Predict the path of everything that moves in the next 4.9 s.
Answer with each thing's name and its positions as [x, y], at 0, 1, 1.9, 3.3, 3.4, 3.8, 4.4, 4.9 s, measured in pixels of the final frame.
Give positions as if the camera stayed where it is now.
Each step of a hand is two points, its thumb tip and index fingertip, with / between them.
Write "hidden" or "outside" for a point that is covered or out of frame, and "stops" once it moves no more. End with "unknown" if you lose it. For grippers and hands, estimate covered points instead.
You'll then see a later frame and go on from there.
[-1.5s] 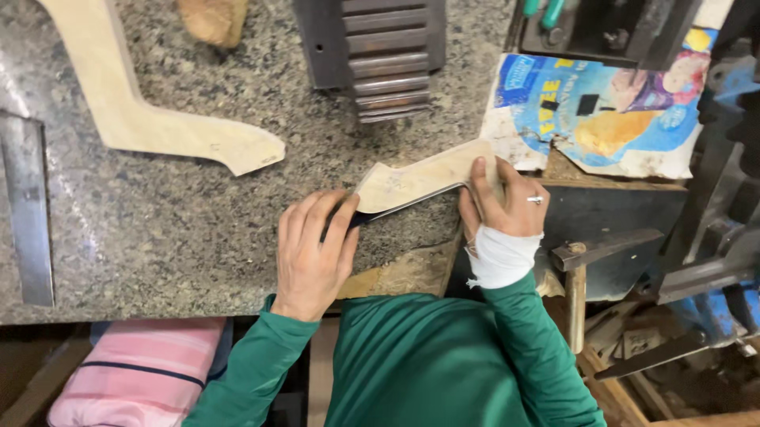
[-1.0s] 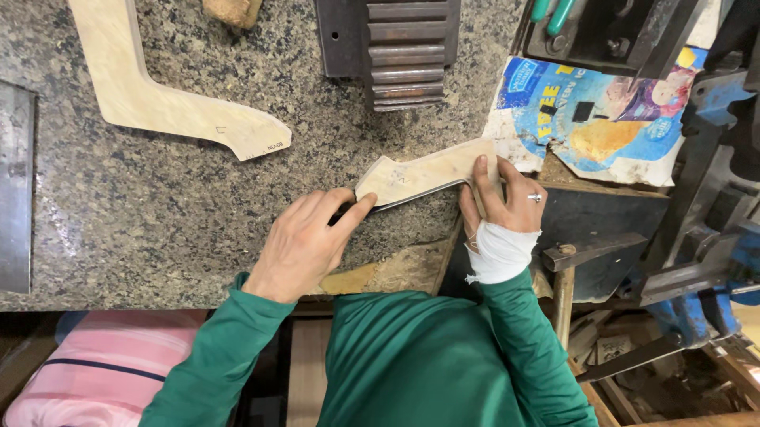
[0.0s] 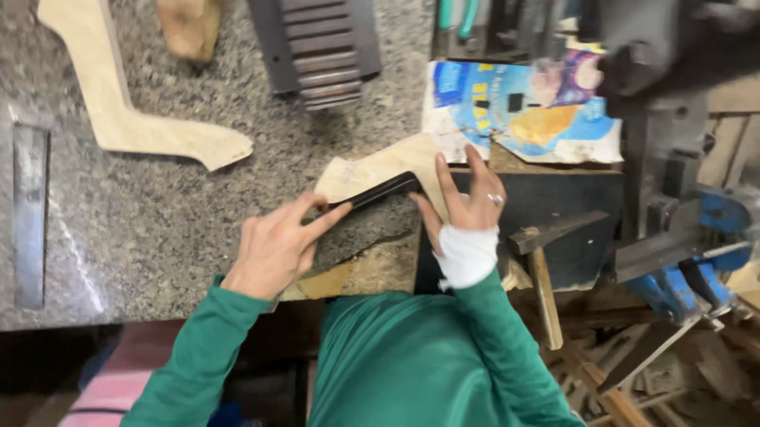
bent dark steel strip: [404, 179] outside hidden outside outside [633, 232] [390, 171] [386, 156]
angled plywood template: [410, 155] [453, 167] [453, 167] [453, 167] [453, 167] [453, 167] [396, 142] [394, 136]
long steel bender lever: [645, 353] [589, 324] [571, 315] [571, 290] [584, 292] [670, 325] [630, 333] [630, 333]
left hand: [305, 234]/[347, 202] [709, 211]/outside [686, 187]/[732, 179] [746, 213]/outside [745, 242]/outside [473, 298]/[510, 289] [302, 210]/[307, 187] [313, 195]/[311, 161]
right hand: [416, 196]/[439, 156] [608, 387]/[615, 386] [604, 367]/[607, 364] [594, 350]/[605, 348] [607, 346]/[626, 341] [710, 357]/[735, 356] [407, 184]/[418, 143] [408, 161]/[408, 130]

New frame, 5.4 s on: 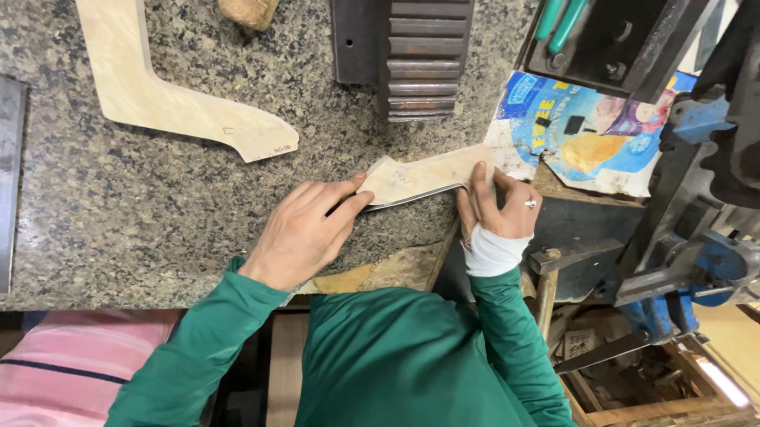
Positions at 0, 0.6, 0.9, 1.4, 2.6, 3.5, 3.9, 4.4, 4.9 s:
bent dark steel strip: [451, 187] [458, 193] [498, 226] outside hidden outside outside outside [622, 295]
angled plywood template: [460, 166] [465, 170] [489, 174] [506, 195] stops
long steel bender lever: [602, 352] [602, 352] [602, 352] [615, 353] [534, 316] [542, 314] [545, 325] [578, 334] [612, 347]
left hand: [348, 222]/[366, 194] [347, 231]/[383, 210] [365, 259]/[416, 242] [630, 333]/[677, 324] [716, 249]/[749, 244] [712, 237]/[733, 233] [729, 240]/[744, 234] outside [477, 337]/[494, 339]
right hand: [463, 191]/[477, 162] [465, 196]/[482, 170] [503, 224]/[516, 212] [659, 394]/[694, 399] [561, 384]/[562, 377] [562, 376]/[566, 371] [561, 377]/[563, 367] [595, 381]/[604, 377] [689, 404]/[712, 400]

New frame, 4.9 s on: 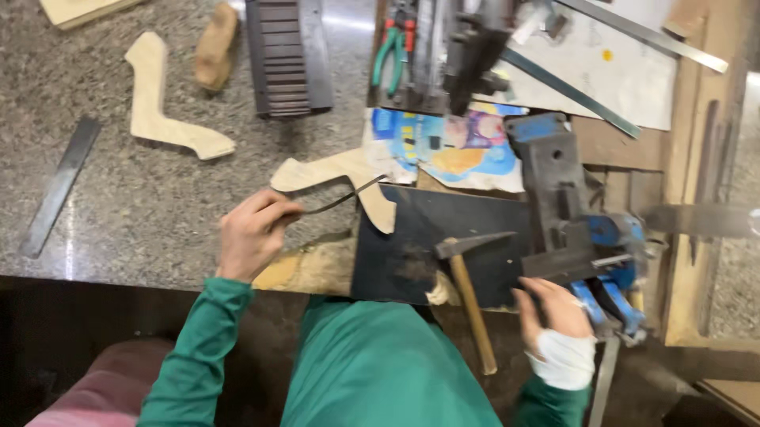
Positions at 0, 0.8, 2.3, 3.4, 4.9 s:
bent dark steel strip: [378, 179] [306, 177] [312, 181] [610, 151] [610, 161]
angled plywood template: [351, 165] [313, 166] [319, 173] stops
long steel bender lever: [606, 377] [606, 377] [606, 377] [561, 385] [558, 384]
left hand: [291, 216]/[297, 211] [256, 198]/[253, 167] [239, 215]/[258, 199] [520, 195]/[538, 185] [538, 180]/[556, 175]
right hand: [518, 292]/[526, 279] [328, 189]/[326, 159] [334, 191]/[326, 167] outside outside

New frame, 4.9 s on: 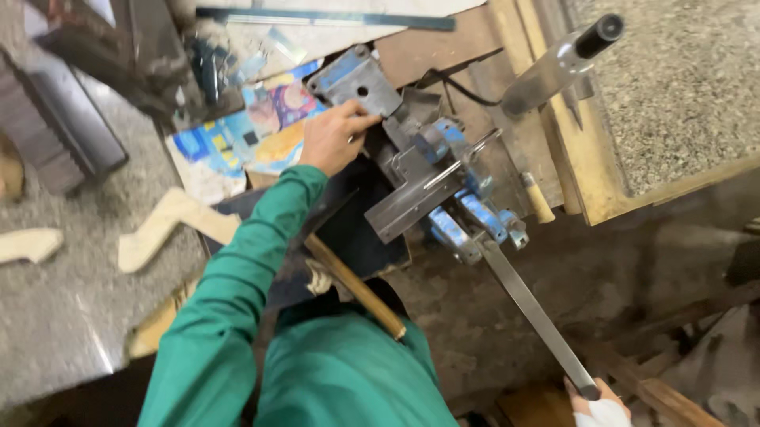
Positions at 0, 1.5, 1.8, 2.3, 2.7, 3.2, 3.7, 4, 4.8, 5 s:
bent dark steel strip: [429, 75] [315, 66] [155, 213] [135, 234] [146, 231] [149, 228] [149, 228] [150, 228] [219, 138] [295, 108]
long steel bender lever: [539, 320] [528, 309] [528, 309] [528, 309] [528, 309] [528, 309] [528, 309] [528, 309] [523, 287] [520, 302]
left hand: [365, 132]/[379, 118] [295, 166]/[292, 153] [104, 284]/[97, 275] [91, 300]/[92, 290] [112, 279]/[95, 257] [116, 274]/[100, 256] [99, 285]/[101, 264] [104, 288]/[105, 268] [166, 221]/[160, 206] [235, 192]/[236, 174]
right hand: [558, 372]/[572, 374] [549, 352]/[563, 350] [392, 287]/[393, 282] [168, 252]/[148, 223] [178, 229]/[164, 209] [184, 225]/[160, 206] [185, 227]/[163, 206] [181, 227]/[159, 208] [478, 304]/[511, 294] [497, 330]/[536, 340]

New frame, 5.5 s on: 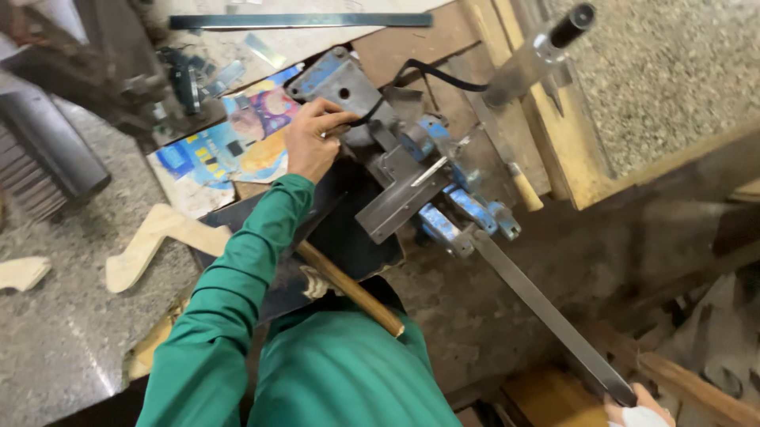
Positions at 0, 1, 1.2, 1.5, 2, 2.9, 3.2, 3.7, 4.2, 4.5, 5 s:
bent dark steel strip: [407, 65] [427, 74] [420, 80] [423, 59] [359, 25] [130, 233] [140, 226] [147, 222] [151, 223] [140, 227] [116, 189]
angled plywood template: [161, 222] [161, 222] [161, 222] [161, 222] [161, 222] [161, 209] [166, 210] [181, 207] [189, 207] [172, 210] [179, 213]
wooden-handled hammer: [338, 279] [338, 279] [338, 279] [338, 279] [338, 279] [338, 279] [338, 279] [338, 279] [338, 279] [338, 279] [327, 260]
long steel bender lever: [552, 316] [534, 300] [539, 305] [537, 297] [525, 288] stops
left hand: [345, 128]/[355, 113] [347, 129]/[376, 110] [344, 134]/[372, 115] [349, 123]/[371, 107] [308, 143]/[318, 109] [91, 290]/[86, 277] [106, 276]/[83, 251] [123, 268]/[101, 249] [129, 270]/[110, 251] [112, 285]/[103, 269] [101, 290]/[110, 273]
right hand: [573, 382]/[585, 374] [565, 364]/[580, 365] [561, 357]/[575, 352] [563, 354]/[578, 352] [571, 321]/[595, 308] [165, 247]/[143, 217] [176, 222]/[153, 201] [180, 218]/[153, 202] [177, 220]/[152, 203] [195, 228]/[180, 201] [305, 298]/[318, 266]

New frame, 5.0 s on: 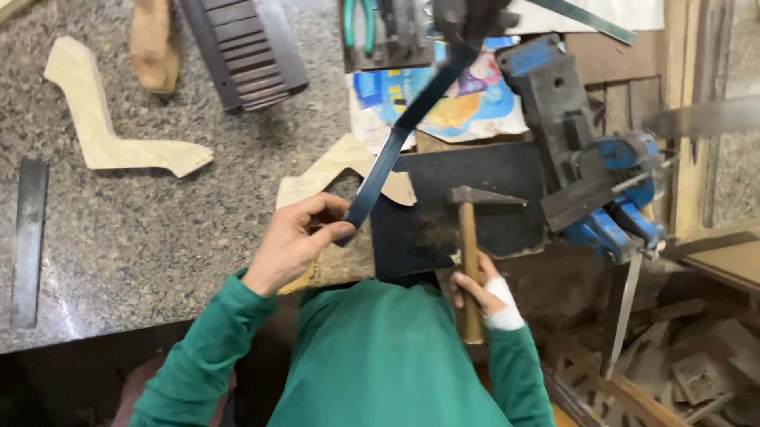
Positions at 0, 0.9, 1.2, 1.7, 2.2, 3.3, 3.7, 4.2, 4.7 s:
bent dark steel strip: [399, 133] [680, 295] [693, 292] [689, 289] [696, 283] [431, 228] [322, 181] [316, 176] [320, 172]
angled plywood template: [348, 153] [348, 153] [348, 153] [348, 153] [348, 153] [348, 153] [348, 153] [326, 164] [335, 162]
wooden-handled hammer: [468, 243] [607, 368] [624, 358] [623, 338] [627, 339] [461, 286] [454, 224] [438, 217] [438, 217]
left hand: [351, 228]/[354, 212] [618, 331]/[624, 316] [623, 317]/[635, 309] [626, 314]/[635, 305] [623, 310]/[637, 302] [356, 288]/[376, 277] [262, 249]/[269, 230] [280, 224]/[264, 191] [284, 227]/[272, 196]
right hand: [460, 275]/[464, 247] [610, 391]/[636, 373] [629, 385]/[673, 379] [632, 359]/[670, 351] [633, 365]/[670, 356] [477, 328]/[479, 286] [451, 248]/[458, 218] [340, 171]/[306, 150] [345, 170]/[314, 147]

